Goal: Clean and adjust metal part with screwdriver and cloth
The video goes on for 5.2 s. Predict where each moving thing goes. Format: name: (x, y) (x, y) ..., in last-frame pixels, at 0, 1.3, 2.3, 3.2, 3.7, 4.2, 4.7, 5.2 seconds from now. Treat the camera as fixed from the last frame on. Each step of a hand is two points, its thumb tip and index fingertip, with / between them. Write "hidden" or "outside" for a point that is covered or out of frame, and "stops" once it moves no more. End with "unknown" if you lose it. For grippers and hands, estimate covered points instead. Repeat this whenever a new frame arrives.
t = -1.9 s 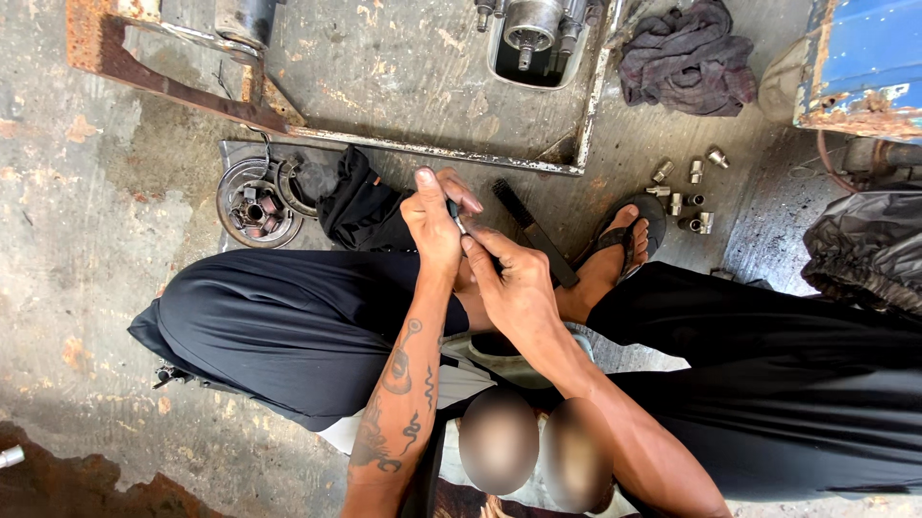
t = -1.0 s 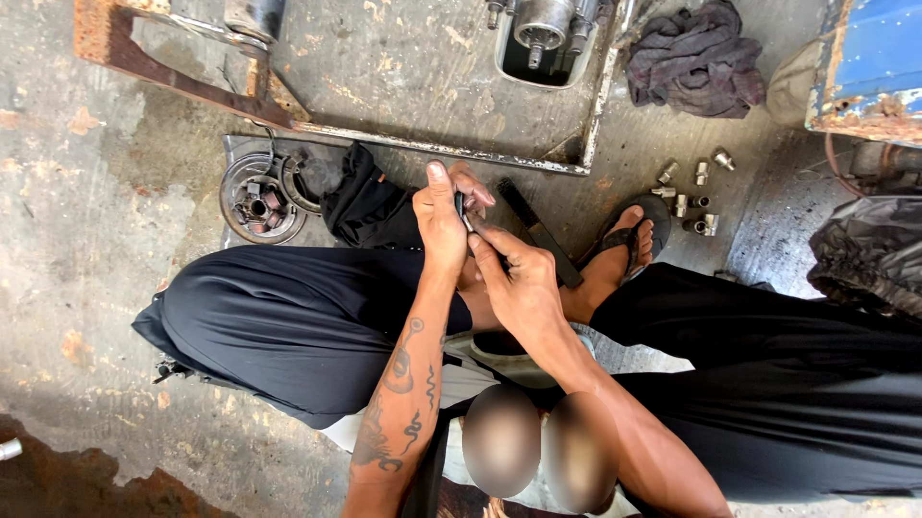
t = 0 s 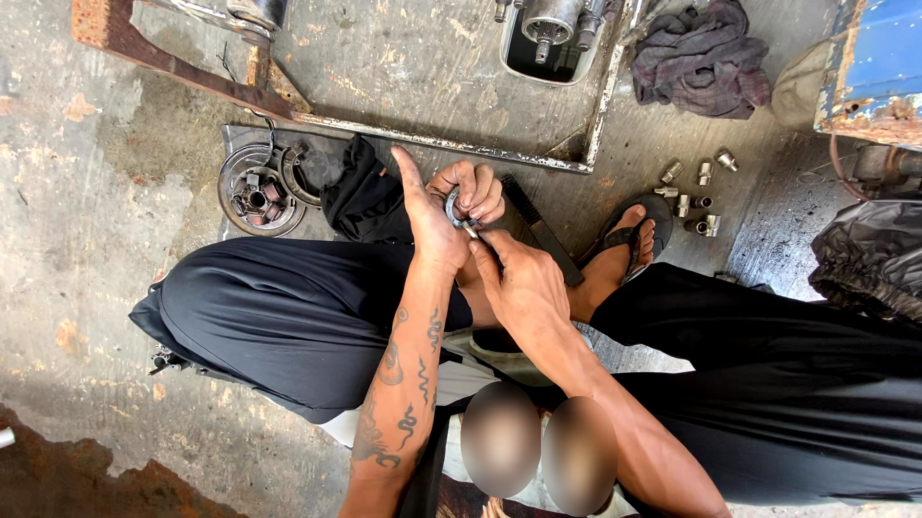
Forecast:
small metal ring: (460, 207) (455, 211) (461, 212) (472, 219) (474, 219) stops
left hand: (396, 153)/(459, 206) (399, 150)/(445, 206) (406, 149)/(459, 204) (419, 147)/(475, 217) (425, 147)/(476, 217) (429, 147)/(478, 217) (420, 142)/(469, 208) (429, 154)/(483, 217)
right hand: (478, 247)/(477, 241) (491, 234)/(479, 247) (484, 234)/(475, 252) (476, 236)/(477, 267) stops

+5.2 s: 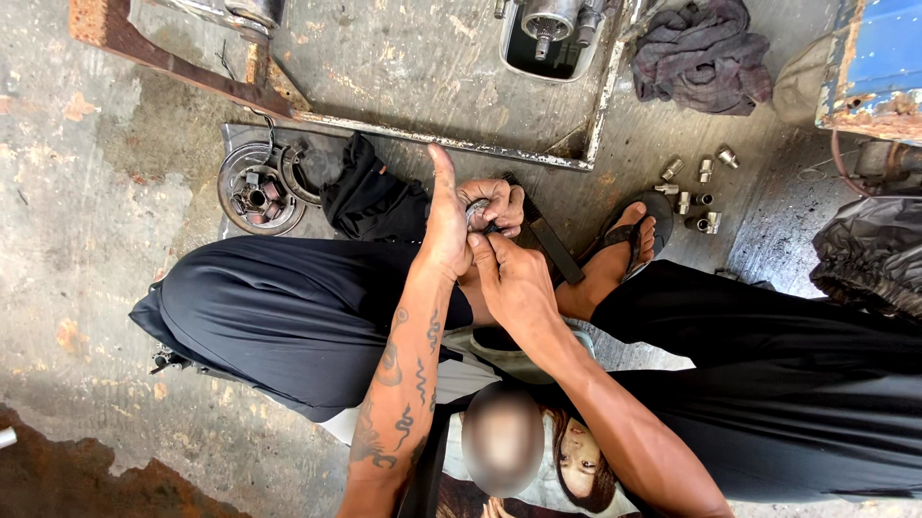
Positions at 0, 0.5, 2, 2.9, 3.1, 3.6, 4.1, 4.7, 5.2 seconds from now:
small metal ring: (480, 217) (468, 195) (485, 200) (482, 203) (482, 205) stops
blue-handled screwdriver: hidden (521, 278) (517, 289) hidden hidden hidden hidden hidden (509, 296)
left hand: (428, 152)/(482, 215) (439, 150)/(460, 147) (481, 159)/(496, 189) (483, 163)/(491, 194) (485, 166)/(492, 194) (488, 177)/(491, 203) (485, 178)/(495, 199) (478, 175)/(485, 202) (484, 179)/(491, 206)
right hand: (480, 238)/(481, 266) (503, 222)/(491, 244) (490, 231)/(485, 261) (486, 231)/(483, 256) (483, 228)/(484, 258) (479, 233)/(481, 258) (480, 230)/(478, 256) (471, 239)/(475, 258) (475, 235)/(467, 261)

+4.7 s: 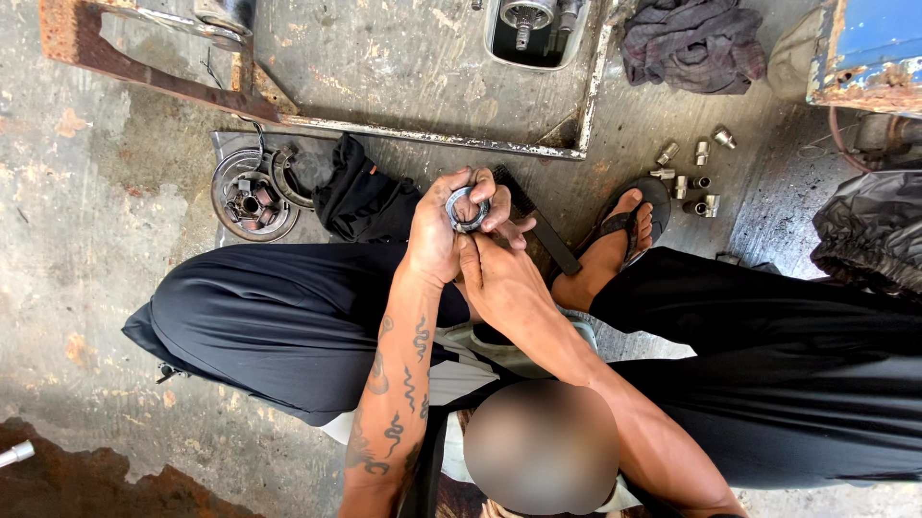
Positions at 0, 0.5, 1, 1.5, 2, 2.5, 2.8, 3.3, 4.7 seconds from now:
small metal ring: (467, 209) (473, 209) (477, 209) (481, 208) (485, 208) (480, 204) (486, 204) (492, 206) (480, 206)
left hand: (465, 171)/(474, 199) (472, 175)/(480, 203) (481, 174)/(487, 199) (486, 172)/(494, 196) (483, 177)/(492, 198) (476, 171)/(483, 192) (487, 175)/(496, 193) (477, 181)/(500, 203) (509, 172)/(513, 184)
right hand: (461, 237)/(468, 256) (466, 233)/(460, 259) (471, 223)/(468, 262) (473, 221)/(465, 260) (474, 225)/(467, 267) (483, 221)/(475, 259) (483, 227)/(473, 266) (487, 224)/(475, 265) (483, 221)/(491, 238)

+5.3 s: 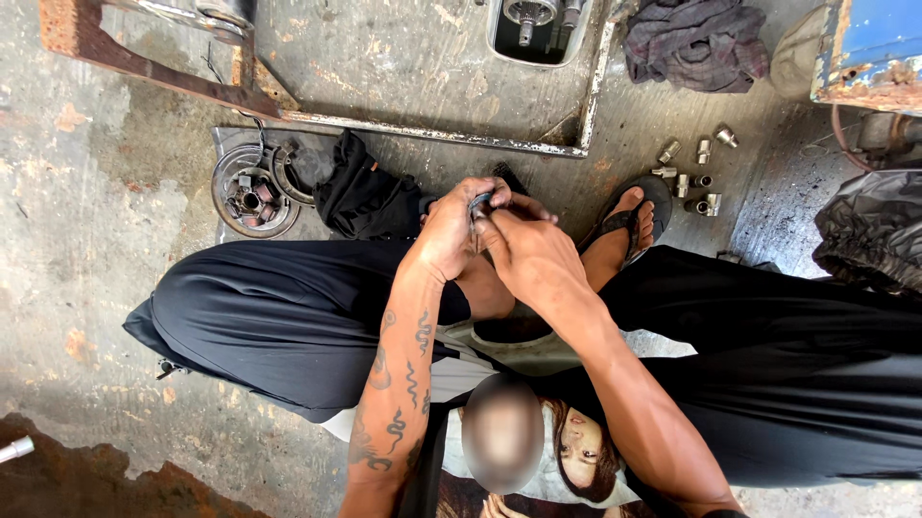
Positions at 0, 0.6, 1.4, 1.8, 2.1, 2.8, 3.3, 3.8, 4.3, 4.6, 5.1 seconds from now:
small metal ring: (480, 207) (482, 196) (524, 171) (415, 133) (311, 158) (393, 144) (479, 144) (479, 146) (478, 148) (478, 149) (459, 140)
blue-handled screwdriver: hidden (540, 252) (557, 230) (532, 215) (518, 226) (491, 247) stops
black cloth with white lettering: (363, 194) (363, 194) (363, 194) (363, 194) (363, 194) (389, 199) (458, 184) (466, 182) (479, 183) (489, 163) (506, 157)
left hand: (491, 182)/(493, 196) (460, 143)/(513, 176) (509, 162)/(513, 167) (394, 132)/(403, 141) (300, 171)/(313, 173) (370, 141)/(389, 145) (491, 180)/(473, 154) (445, 145)/(423, 140) (490, 165)/(482, 173) (483, 161)/(471, 146) (466, 149)/(466, 154)
right hand: (484, 223)/(497, 239) (515, 198)/(506, 219) (549, 176)/(531, 189) (514, 171)/(505, 175) (421, 207)/(455, 193) (461, 169)/(465, 160) (489, 144)/(489, 118) (488, 170)/(483, 131) (498, 162)/(515, 151) (510, 167)/(523, 143) (543, 166)/(538, 157)

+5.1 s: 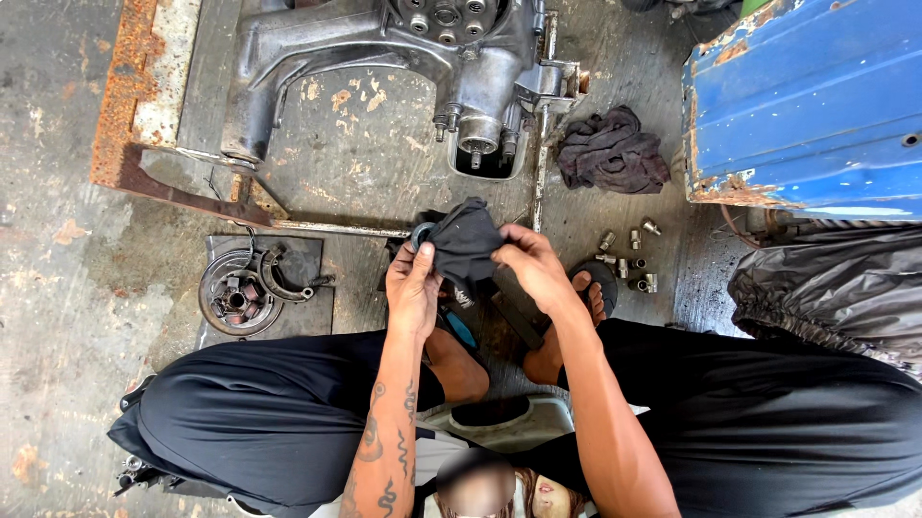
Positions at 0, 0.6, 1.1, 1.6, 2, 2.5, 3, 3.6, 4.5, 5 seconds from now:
small metal ring: (424, 236) hidden hidden hidden hidden (432, 244) (462, 245) (435, 238) (469, 242) (461, 252)
black cloth with white lettering: (461, 248) (446, 261) (454, 261) (454, 262) (457, 260) (449, 249) (467, 259) (451, 274) stops
left hand: (430, 243)/(430, 247) (439, 255)/(446, 262) (440, 245)/(446, 255) (439, 248)/(447, 248) (449, 248)/(452, 251) (437, 252)/(431, 226) (459, 251)/(455, 241) (426, 242)/(422, 240) (470, 256)/(468, 235) (461, 269)/(460, 251)
right hand: (495, 254)/(489, 247) (467, 257)/(455, 245) (461, 255)/(459, 256) (466, 247)/(466, 254) (485, 252)/(477, 255) (507, 228)/(503, 229) (480, 238)/(478, 224) (472, 241)/(473, 231) (474, 242)/(475, 237) (469, 251)/(457, 249)

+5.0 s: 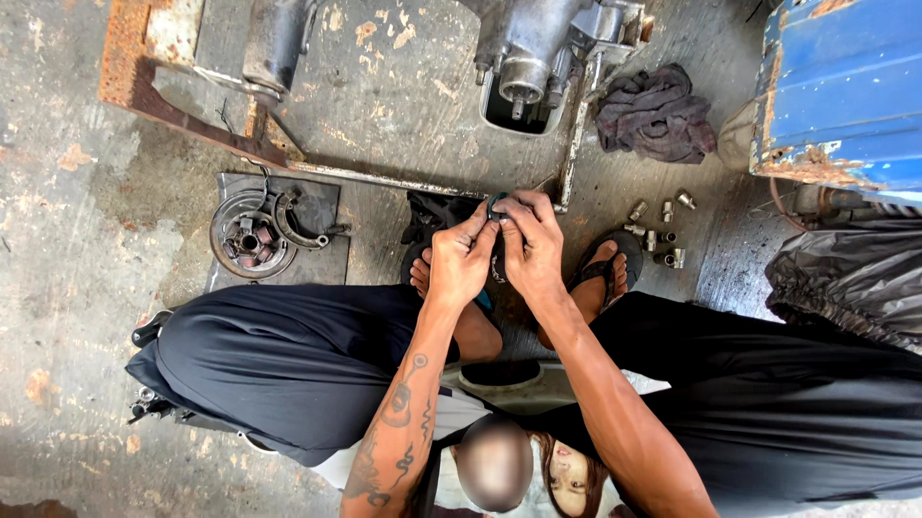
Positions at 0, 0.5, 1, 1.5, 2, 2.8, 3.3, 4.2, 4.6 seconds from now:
small metal ring: (496, 210) (499, 200) (493, 203) (491, 206) (491, 210) (493, 202) (491, 208) (461, 221) (446, 227)
black cloth with white lettering: (483, 230) (490, 229) (482, 230) (484, 234) (485, 233) (489, 239) (489, 242) (462, 232) (461, 235)
left hand: (493, 229)/(493, 209) (493, 214)/(492, 193) (492, 224)/(494, 204) (491, 222)/(489, 197) (492, 221)/(494, 197) (475, 216)/(479, 196) (472, 210)/(478, 194) (433, 198)/(469, 193) (391, 197)/(473, 182)
right hand: (506, 210)/(494, 206) (517, 205)/(518, 197) (504, 204)/(497, 194) (502, 213)/(488, 212) (503, 207)/(499, 198) (509, 209)/(505, 204) (511, 205)/(512, 195) (448, 229)/(448, 213) (454, 219)/(454, 212)

